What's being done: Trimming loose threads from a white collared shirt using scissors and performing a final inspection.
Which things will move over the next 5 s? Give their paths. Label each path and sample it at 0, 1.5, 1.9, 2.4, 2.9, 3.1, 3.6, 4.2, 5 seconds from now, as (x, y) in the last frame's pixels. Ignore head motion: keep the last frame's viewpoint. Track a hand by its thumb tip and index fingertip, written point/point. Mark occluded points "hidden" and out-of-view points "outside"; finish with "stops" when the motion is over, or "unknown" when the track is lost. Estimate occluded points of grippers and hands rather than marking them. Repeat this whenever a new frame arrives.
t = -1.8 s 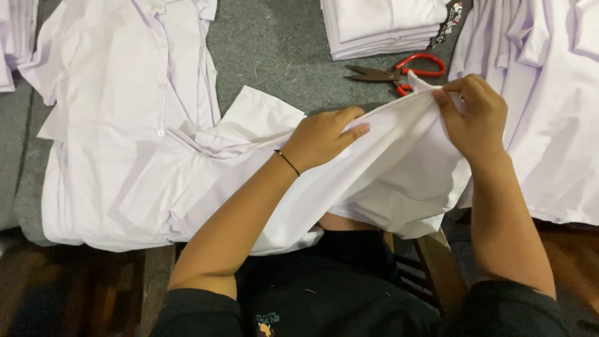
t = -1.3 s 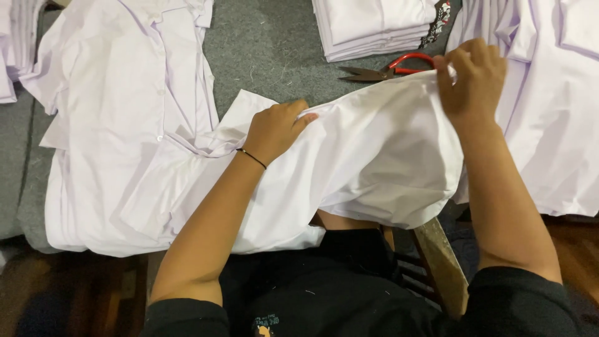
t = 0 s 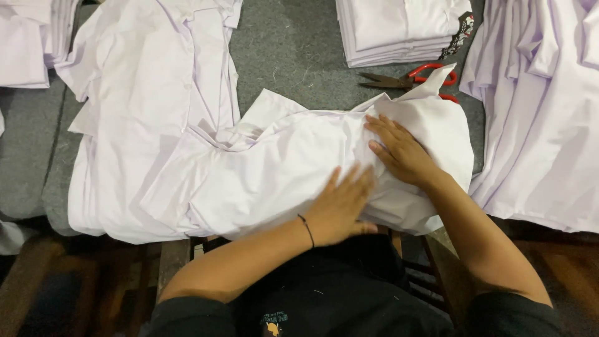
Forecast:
white collared shirt with flag patch and crest: (314, 168) (310, 178) (303, 174) (303, 171) (303, 177) (299, 192) (304, 231) (324, 182) (255, 150)
left hand: (375, 224)/(375, 188) (188, 164)/(175, 156) (157, 161)/(155, 170) (159, 167)/(153, 170) (151, 166)/(151, 164) (152, 166)/(152, 161) (204, 184)/(225, 196) (231, 159)/(232, 173) outside
right hand: (370, 146)/(366, 128) (323, 120)/(326, 116) (323, 107)/(329, 108) (315, 116)/(316, 97) (317, 105)/(318, 93) (284, 142)/(285, 138) (264, 194)/(231, 173) (301, 52)/(318, 71) outside

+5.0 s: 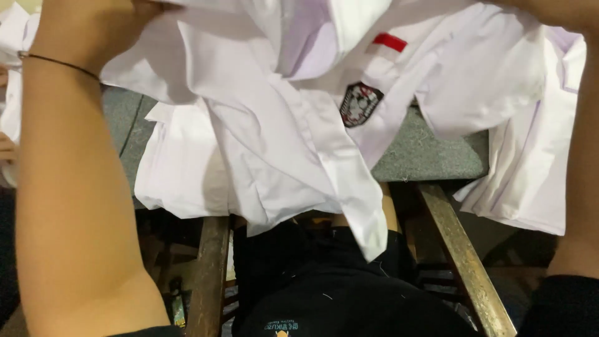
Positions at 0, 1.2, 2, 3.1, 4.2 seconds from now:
white collared shirt with flag patch and crest: (314, 112) (324, 167) (327, 146) (320, 146) (317, 142)
left hand: (151, 51)/(133, 50) (242, 104)/(250, 72) (302, 80)/(314, 70) (309, 73)/(310, 75) (312, 70)/(322, 66)
right hand: (468, 13)/outside (389, 95)/(386, 84) (345, 84)/(336, 78) (333, 77)/(341, 77) (325, 91)/(326, 96)

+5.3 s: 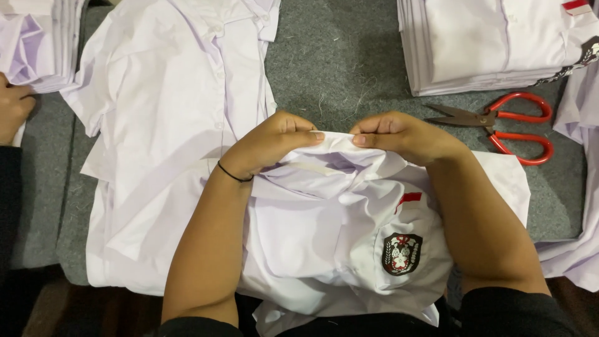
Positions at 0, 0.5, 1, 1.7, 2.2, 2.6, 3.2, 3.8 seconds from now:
left hand: (318, 135)/(319, 151) (314, 122)/(322, 129) (316, 123)/(318, 136) (324, 153)/(335, 121) (319, 123)/(323, 122) (317, 118)/(323, 116) (327, 123)/(328, 126) (325, 119)/(333, 120)
right hand: (351, 140)/(352, 156) (347, 144)/(347, 148) (354, 145)/(348, 147) (360, 138)/(349, 103) (358, 162)/(340, 129) (359, 133)/(353, 121) (368, 151)/(361, 163) (364, 154)/(342, 146)

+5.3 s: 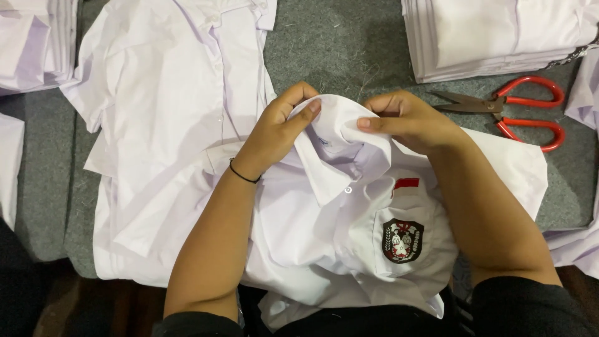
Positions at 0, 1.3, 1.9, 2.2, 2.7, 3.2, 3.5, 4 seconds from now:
left hand: (317, 101)/(323, 109) (315, 114)/(313, 103) (299, 105)/(303, 109) (303, 103)/(304, 108) (319, 117)/(311, 104) (298, 115)/(297, 105) (290, 119)/(302, 113) (293, 112)/(303, 107)
right hand: (356, 124)/(363, 135) (351, 122)/(358, 120) (363, 111)/(376, 109) (372, 105)/(386, 107) (338, 124)/(336, 97) (352, 101)/(353, 103) (357, 99)/(356, 103) (365, 93)/(366, 94)

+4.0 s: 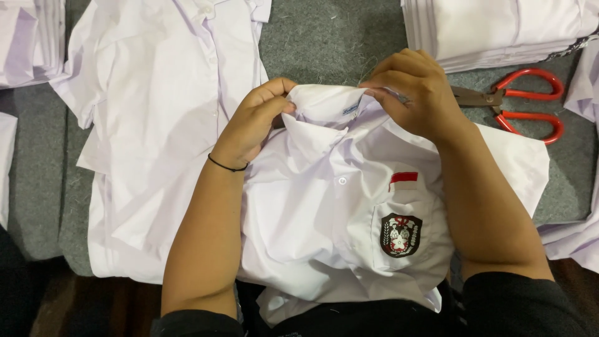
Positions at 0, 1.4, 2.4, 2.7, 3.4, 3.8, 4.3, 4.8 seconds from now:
left hand: (291, 107)/(301, 102) (308, 118)/(288, 119) (317, 126)/(320, 112) (324, 133)/(310, 86) (323, 130)/(318, 114) (265, 101)/(280, 80) (296, 117)/(286, 111) (283, 102)/(271, 95)
right hand: (365, 87)/(365, 88) (354, 98)/(354, 96) (363, 81)/(369, 86) (357, 90)/(358, 69) (329, 103)/(328, 109) (378, 90)/(352, 78) (348, 102)/(357, 108) (355, 91)/(366, 89)

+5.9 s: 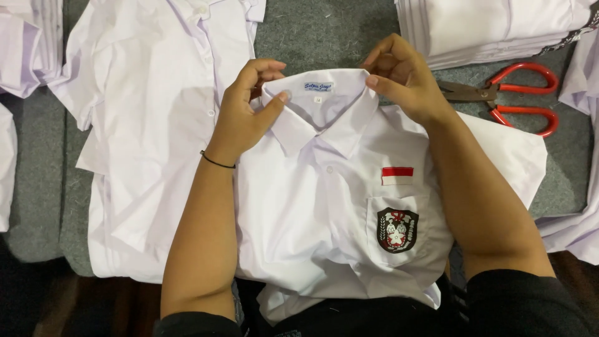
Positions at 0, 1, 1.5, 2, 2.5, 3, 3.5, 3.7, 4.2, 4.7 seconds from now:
left hand: (285, 94)/(284, 69) (336, 84)/(334, 88) (330, 85)/(341, 99) (326, 86)/(338, 103) (338, 68)/(337, 75) (348, 86)/(362, 94) (337, 98)/(345, 90) (354, 128)/(337, 122) (347, 116)/(325, 125) (333, 124)/(353, 120)
right hand: (366, 77)/(371, 67) (361, 95)/(373, 95) (369, 97)/(375, 102) (372, 102)/(364, 98) (345, 114)/(359, 92) (356, 119)/(353, 117) (359, 112)/(353, 114) (360, 107)/(352, 112) (375, 92)/(358, 76) (365, 104)/(389, 110)

